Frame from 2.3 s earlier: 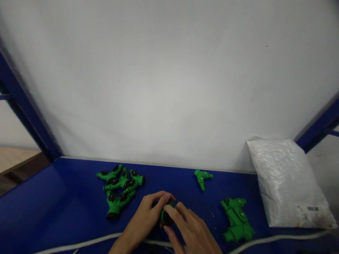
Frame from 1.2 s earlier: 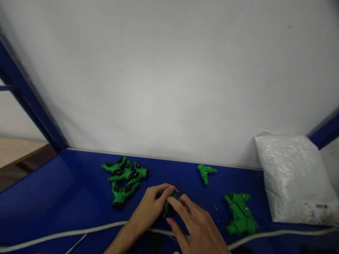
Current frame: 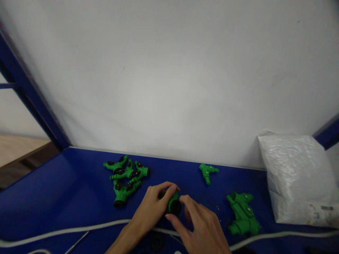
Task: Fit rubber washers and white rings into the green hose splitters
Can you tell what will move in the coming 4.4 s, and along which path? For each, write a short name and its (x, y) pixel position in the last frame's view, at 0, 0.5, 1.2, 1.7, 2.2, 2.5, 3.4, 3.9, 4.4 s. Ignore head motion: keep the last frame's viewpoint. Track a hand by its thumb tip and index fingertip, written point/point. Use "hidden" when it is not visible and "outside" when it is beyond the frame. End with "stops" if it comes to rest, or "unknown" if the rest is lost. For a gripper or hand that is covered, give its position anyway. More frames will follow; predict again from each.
green hose splitter with black fittings: (173, 204) (174, 205) (172, 205) (172, 204) (172, 205) (173, 205) (175, 200) (165, 191) (167, 190)
left hand: (177, 185)/(180, 194) (178, 187)/(182, 197) (179, 188)/(180, 194) (178, 187)/(180, 192) (179, 188)/(181, 194) (179, 188)/(182, 193) (174, 184)/(183, 193) (167, 175)/(175, 179) (168, 177)/(176, 181)
right hand: (171, 216)/(176, 202) (171, 216)/(177, 208) (174, 216)/(173, 207) (172, 215)/(174, 204) (172, 217)/(173, 208) (171, 216)/(174, 208) (174, 208)/(182, 210) (172, 242)/(172, 247) outside

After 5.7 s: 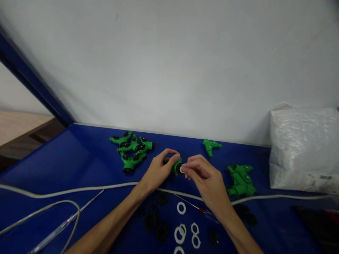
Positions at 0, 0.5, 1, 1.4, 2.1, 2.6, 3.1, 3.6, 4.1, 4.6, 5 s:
green hose splitter with black fittings: (176, 166) (175, 163) (177, 164) (175, 163) (177, 165) (176, 166) (177, 166) (179, 163) (184, 157) stops
small white ring: (182, 169) (180, 165) (182, 167) (181, 165) (181, 168) (181, 169) (181, 169) (183, 167) (182, 160) stops
left hand: (180, 154)/(180, 156) (177, 151)/(180, 153) (179, 153)/(180, 155) (177, 151)/(179, 154) (179, 153)/(182, 155) (178, 153)/(182, 156) (179, 154)/(183, 156) (178, 152)/(181, 149) (182, 159)/(181, 148) stops
right hand: (182, 167)/(183, 170) (181, 165)/(176, 159) (183, 165)/(181, 162) (183, 170)/(177, 167) (184, 166)/(186, 168) (181, 166)/(178, 161) (181, 168)/(177, 165) (181, 167)/(178, 160) (182, 166)/(180, 154) stops

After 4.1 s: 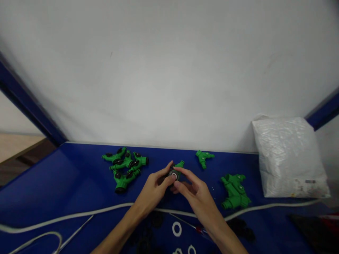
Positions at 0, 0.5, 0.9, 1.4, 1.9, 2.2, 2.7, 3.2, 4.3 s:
small white ring: (174, 176) (175, 176) (175, 176) (175, 176) (174, 176) (175, 175) (179, 176) (180, 180) hidden
right hand: (174, 181)/(172, 169) (175, 181)/(173, 169) (175, 182)/(173, 170) (174, 181)/(173, 169) (174, 182)/(172, 170) (175, 180)/(174, 168) (182, 176)/(176, 167) (180, 178)/(176, 171) (179, 179)/(177, 175)

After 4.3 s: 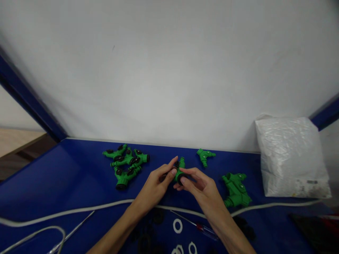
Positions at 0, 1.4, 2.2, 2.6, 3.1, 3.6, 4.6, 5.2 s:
left hand: (176, 172)/(176, 158) (181, 179)/(177, 163) (182, 175)/(181, 162) (181, 174)/(182, 161) (179, 174)/(181, 161) (176, 175)/(178, 162) (179, 172)/(182, 162) (174, 167)/(177, 159)
right hand: (181, 177)/(179, 173) (183, 181)/(175, 170) (181, 180)/(177, 169) (181, 178)/(178, 168) (181, 177)/(178, 167) (180, 179)/(177, 169) (183, 178)/(180, 168) (183, 176)/(181, 166)

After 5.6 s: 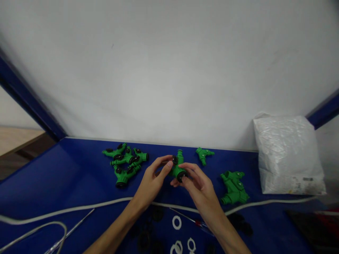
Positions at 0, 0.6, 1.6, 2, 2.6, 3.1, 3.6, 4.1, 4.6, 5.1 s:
green hose splitter with black fittings: (179, 167) (177, 165) (175, 166) (162, 177) (131, 179) stops
plain green hose splitter: (203, 154) (203, 154) (203, 154) (203, 154) (202, 154) (178, 165) (172, 166) (170, 170) (173, 173) (173, 172)
left hand: (172, 162)/(174, 157) (175, 164)/(177, 179) (172, 163)/(176, 169) (158, 158)/(165, 161) (170, 166)/(169, 177) (180, 172)/(180, 162) (175, 163)/(174, 159) (176, 162)/(174, 163) (178, 165)/(176, 164) (179, 165)/(176, 164)
right hand: (182, 174)/(179, 168) (185, 171)/(179, 167) (178, 177)/(179, 166) (171, 181)/(172, 174) (201, 158)/(201, 154) (183, 172)/(184, 164) (178, 186)/(179, 185) (237, 217)/(232, 208) outside/(221, 218) (240, 244)/(237, 214)

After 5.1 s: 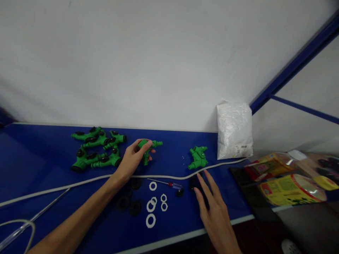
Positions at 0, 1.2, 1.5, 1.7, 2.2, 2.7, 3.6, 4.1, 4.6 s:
small black valve knob: hidden (187, 162) (165, 139) (162, 144) (161, 142) (161, 144) (159, 146) (160, 147) (158, 149)
left hand: (153, 141)/(152, 143) (156, 146)/(156, 148) (154, 145)/(154, 147) (153, 145)/(155, 149) (150, 141)/(150, 153) (150, 142)/(150, 154) (153, 144)/(152, 156) (154, 147)/(158, 148) (152, 146)/(157, 148)
right hand: (197, 191)/(197, 173) (187, 166)/(188, 155) (163, 144)/(166, 139) (160, 146)/(164, 143) (165, 142)/(160, 139) (164, 143)/(161, 141) (159, 150)/(156, 151) (160, 149)/(160, 145) (160, 151)/(156, 148)

